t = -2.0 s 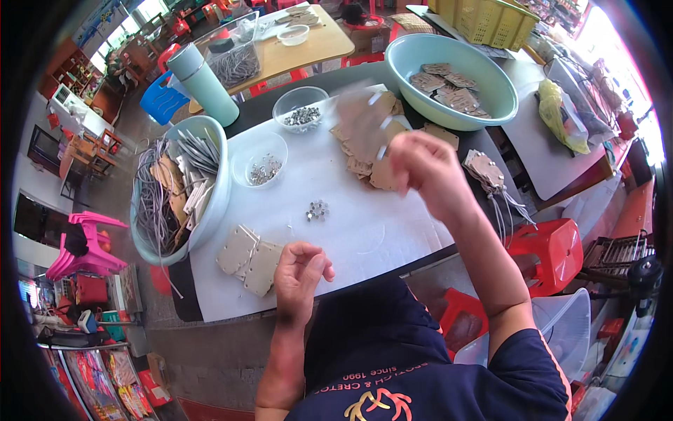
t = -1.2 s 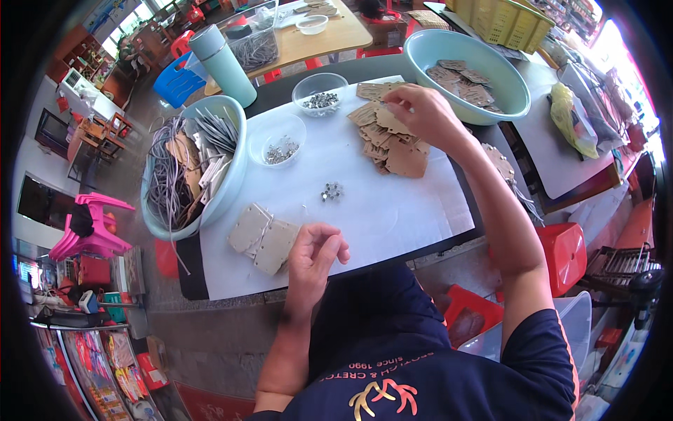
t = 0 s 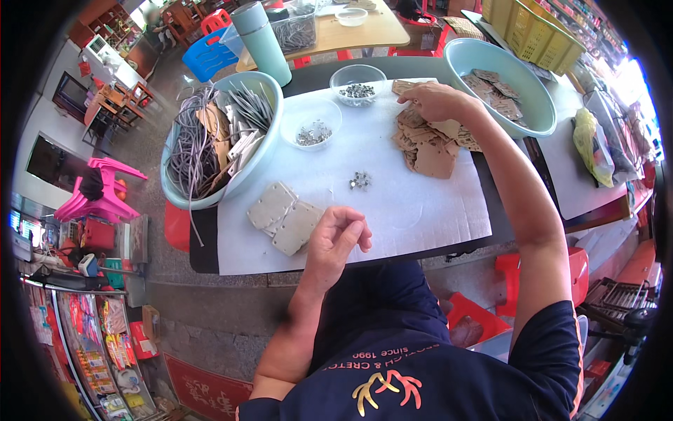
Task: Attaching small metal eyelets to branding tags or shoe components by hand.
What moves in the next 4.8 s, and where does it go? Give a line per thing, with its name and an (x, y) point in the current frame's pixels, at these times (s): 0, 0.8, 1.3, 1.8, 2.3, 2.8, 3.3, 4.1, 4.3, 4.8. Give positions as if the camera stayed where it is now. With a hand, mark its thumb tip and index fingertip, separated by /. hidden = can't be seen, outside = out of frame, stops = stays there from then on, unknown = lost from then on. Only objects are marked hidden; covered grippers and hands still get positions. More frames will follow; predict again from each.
brown cardboard tag: (446, 126) (460, 133) stops
printed brown cardboard tag: (408, 86) (408, 86) (405, 89) (403, 59) (345, 211) (291, 284) (273, 285) (314, 245) (315, 241) (312, 239)
translucent plastic tag: hidden hidden hidden hidden hidden (292, 234) (296, 232) (332, 215) (329, 218) (313, 231)
left hand: (357, 225)/(360, 218) (356, 226)/(358, 219) (356, 225)/(358, 219) (357, 227)/(359, 221) (330, 231)/(339, 214) (286, 285)/(291, 271) (269, 284)/(273, 271) (294, 239)/(305, 223) (297, 235)/(301, 214) (289, 229)/(297, 211)
right hand: (413, 108)/(404, 102) (416, 123)/(410, 115) (407, 95)/(404, 77) (408, 60)/(410, 52) (363, 192)/(357, 197) (304, 231)/(289, 215) (307, 235)/(290, 220) (347, 211)/(340, 206) (344, 215)/(337, 211) (332, 231)/(328, 225)

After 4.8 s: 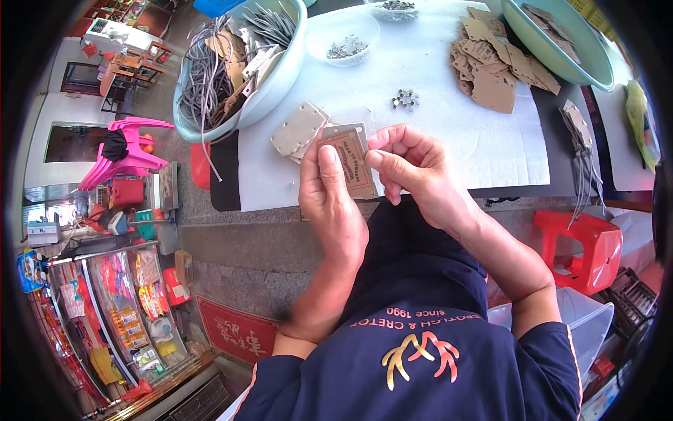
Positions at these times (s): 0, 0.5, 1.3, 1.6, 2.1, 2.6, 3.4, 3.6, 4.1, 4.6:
printed brown cardboard tag: (348, 163) (345, 159) (347, 161) (347, 159) (360, 165) (395, 148) (407, 167) (406, 167) (409, 168) (411, 171)
translucent plastic tag: (350, 155) (347, 156) (346, 157) (346, 156) (360, 161) (389, 147) (395, 163) (395, 162) (396, 162) (396, 157)
left hand: (320, 152)/(330, 131) (317, 156)/(329, 145) (315, 162)/(325, 146) (316, 163)/(326, 145) (340, 158)/(345, 141) (363, 150)/(360, 118) (376, 167)/(398, 155) (373, 164)/(397, 149) (358, 161)/(399, 149) (361, 164)/(399, 156)
right hand: (374, 154)/(369, 147) (365, 172)/(367, 147) (371, 174)/(373, 151) (371, 173)/(373, 148) (378, 170)/(381, 137) (420, 147)/(417, 136) (426, 147)/(415, 140) (425, 149)/(415, 139) (423, 161)/(427, 139) (425, 159)/(433, 146)

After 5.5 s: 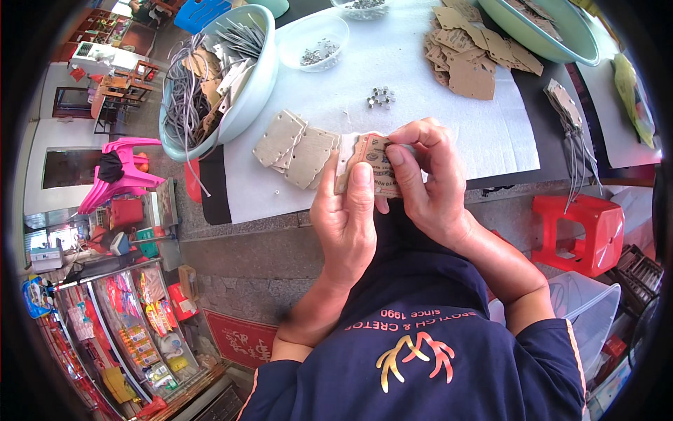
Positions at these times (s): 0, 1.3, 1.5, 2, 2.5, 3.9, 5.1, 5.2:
printed brown cardboard tag: (373, 166) (377, 168) (375, 169) (373, 178) (359, 180) (362, 173) (404, 191) (402, 188)
translucent plastic tag: (365, 161) (369, 164) (368, 164) (366, 175) (352, 174) (354, 166) (397, 179) (396, 177)
left hand: (359, 167)/(365, 142) (353, 167)/(366, 149) (351, 167)/(366, 152) (356, 176)/(368, 161) (340, 176)/(349, 160) (348, 167)/(356, 149) (394, 182)/(400, 160) (393, 180)/(398, 158)
right hand: (391, 154)/(395, 137) (398, 145)/(375, 140) (396, 148)/(376, 143) (390, 162)/(379, 157) (404, 55)/(404, 52) (353, 118)/(360, 115) (410, 154)/(411, 163) (409, 152)/(410, 161)

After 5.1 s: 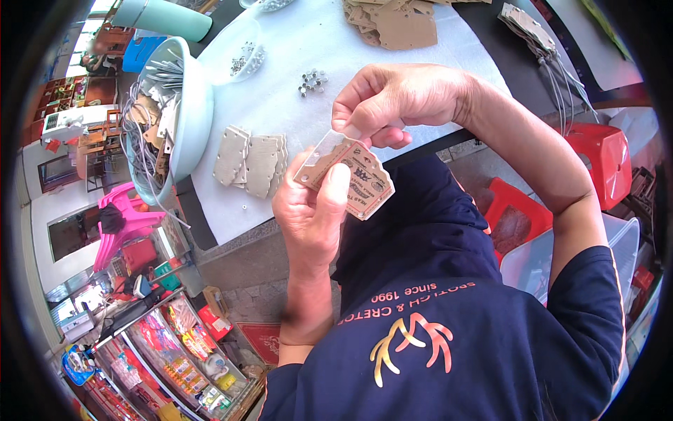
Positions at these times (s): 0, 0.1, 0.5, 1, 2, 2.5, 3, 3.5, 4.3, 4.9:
printed brown cardboard tag: (352, 179) (349, 176) (343, 163) (335, 133) (333, 125) (341, 134) (344, 133) (335, 144) (336, 144) (332, 135)
translucent plastic tag: (341, 168) (339, 167) (334, 154) (324, 126) (322, 116) (332, 120) (339, 116) (343, 121) (346, 124) (338, 115)
left hand: (338, 173)/(341, 146) (336, 171)/(337, 144) (331, 159)/(335, 140) (322, 132)/(326, 118) (318, 110)/(313, 100) (317, 118)/(306, 104) (321, 123)/(305, 99) (317, 121)/(301, 96) (326, 125)/(309, 101) (318, 115)/(300, 96)
right hand: (345, 138)/(354, 146) (343, 136)/(353, 144) (336, 118)/(347, 131) (337, 114)/(331, 105) (331, 95)/(330, 98) (329, 94)/(332, 107) (336, 90)/(336, 103) (344, 92)/(339, 101) (345, 94)/(355, 110) (344, 99)/(341, 95)

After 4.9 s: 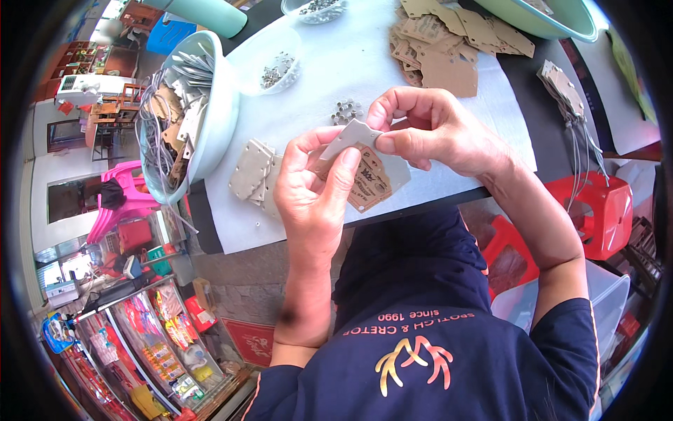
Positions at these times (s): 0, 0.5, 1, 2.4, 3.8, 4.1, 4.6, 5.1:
printed brown cardboard tag: (361, 177) (365, 164) (362, 144) (371, 158) (367, 147) (369, 143) (375, 152) (379, 153)
translucent plastic tag: (370, 158) (373, 146) (380, 127) (380, 149) (371, 137) (372, 134) (372, 142) (370, 142)
small metal eyelet: (376, 144) (377, 127) (384, 104) (379, 132) (383, 117) stops
left hand: (350, 154)/(335, 130) (357, 143)/(338, 125) (336, 144)/(321, 126) (353, 145)/(342, 141) (325, 149)/(360, 127) (360, 163)/(390, 145) (370, 161)/(396, 148) (361, 163)/(380, 144)
right hand: (380, 145)/(375, 137) (381, 130)/(378, 130) (390, 105)/(392, 111) (385, 128)/(373, 130) (388, 114)/(383, 115) (389, 109)/(383, 112) (390, 113)/(382, 118) (390, 112)/(383, 118)

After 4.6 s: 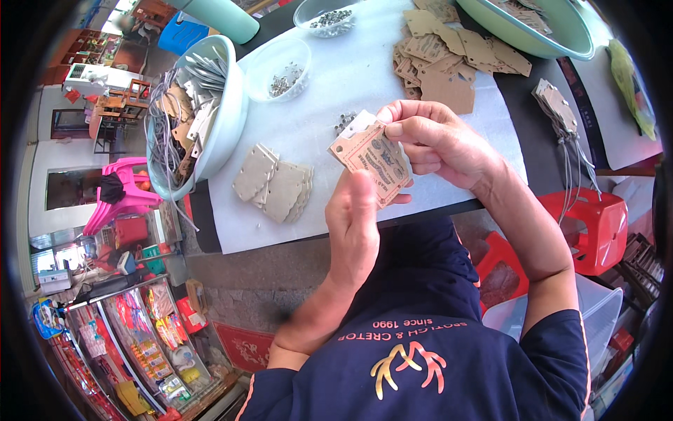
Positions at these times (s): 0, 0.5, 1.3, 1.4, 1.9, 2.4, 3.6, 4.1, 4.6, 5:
printed brown cardboard tag: (373, 162) (377, 163) (377, 194) (373, 205) (349, 223) (343, 221) (349, 194) (354, 191) (363, 188) (357, 194)
translucent plastic tag: (371, 153) (369, 153) (359, 181) (356, 194) (333, 212) (328, 209) (337, 186) (343, 182) (343, 178) (334, 183)
small metal eyelet: (384, 131) (382, 131) (372, 163) (368, 174) (344, 195) (338, 193) hidden hidden hidden hidden
small metal eyelet: hidden hidden hidden hidden hidden (360, 115) (364, 172) (368, 164) (385, 147) (421, 138)
left hand: (368, 170)/(393, 159) (360, 172)/(379, 155) (358, 178)/(360, 162) (358, 190)/(358, 174) (343, 205)/(339, 191) (336, 203)/(334, 191) (353, 179)/(345, 175) (358, 176)/(351, 171) (358, 174)/(353, 166) (349, 177)/(344, 167)
right hand: (389, 126)/(381, 131) (389, 126)/(382, 131) (381, 166)/(364, 143) (380, 180)/(359, 147) (385, 135)/(380, 130) (370, 110)/(375, 104) (372, 179)/(372, 171) (374, 167)/(371, 164) (393, 143)/(381, 152) (429, 138)/(418, 148)

